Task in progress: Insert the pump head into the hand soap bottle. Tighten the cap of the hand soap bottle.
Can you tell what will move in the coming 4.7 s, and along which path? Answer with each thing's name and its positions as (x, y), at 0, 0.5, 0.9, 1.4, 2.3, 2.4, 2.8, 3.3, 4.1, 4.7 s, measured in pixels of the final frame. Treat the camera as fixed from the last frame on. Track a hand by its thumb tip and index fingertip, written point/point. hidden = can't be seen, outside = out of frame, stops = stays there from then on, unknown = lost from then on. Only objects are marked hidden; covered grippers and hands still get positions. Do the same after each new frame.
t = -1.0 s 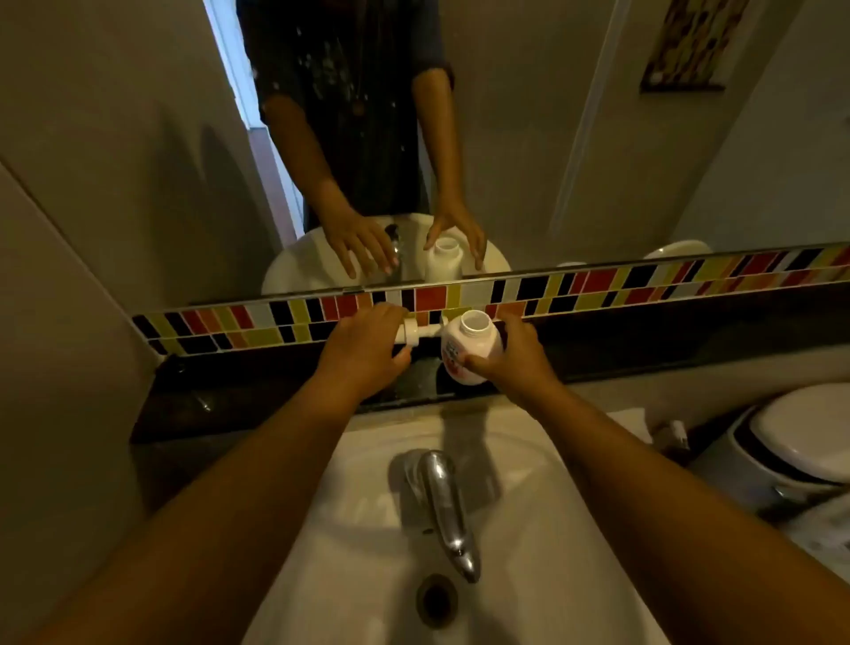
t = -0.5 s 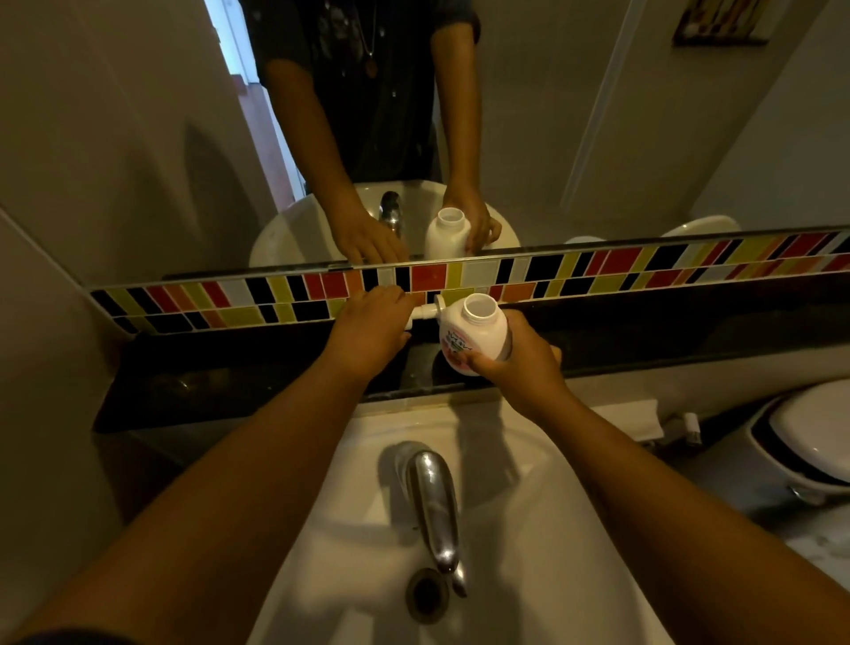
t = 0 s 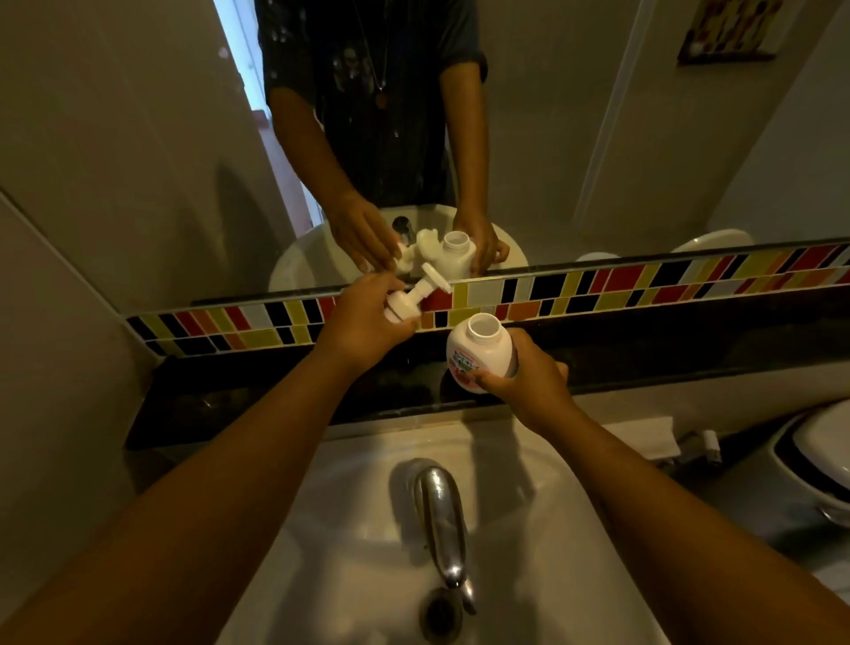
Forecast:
white pump head: (413, 298) (437, 222) (477, 250) (491, 299) (485, 308) (485, 308) (477, 309) (465, 317) stops
white hand soap bottle with pink label: (478, 354) (479, 354) (481, 355) (488, 357) (482, 351) (483, 353) (473, 354) (462, 362) stops
left hand: (419, 320)/(409, 291) (449, 240)/(422, 216) (488, 272)/(464, 249) (496, 328)/(477, 294) (486, 351)/(473, 295) (480, 359)/(471, 301) (473, 363)/(462, 319) (463, 372)/(455, 326) stops
right hand: (471, 371)/(493, 333) (471, 369)/(492, 331) (469, 365)/(493, 330) (469, 364)/(493, 331) (474, 372)/(490, 322) (484, 367)/(499, 306) (481, 344)/(478, 304) (456, 345)/(467, 294) (443, 358)/(459, 312) (452, 343)/(456, 306)

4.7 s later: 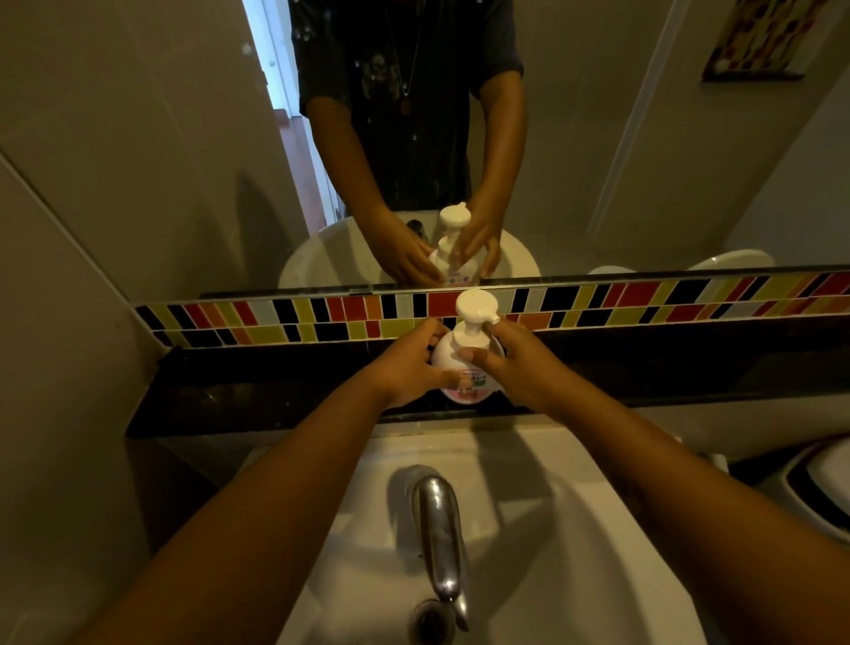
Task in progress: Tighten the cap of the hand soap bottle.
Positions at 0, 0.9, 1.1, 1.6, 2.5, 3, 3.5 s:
right hand: (459, 352)/(465, 313) (456, 347)/(466, 324) (456, 347)/(469, 323) (460, 346)/(472, 325) (479, 325)/(471, 281) (461, 346)/(472, 307) (450, 346)/(467, 323)

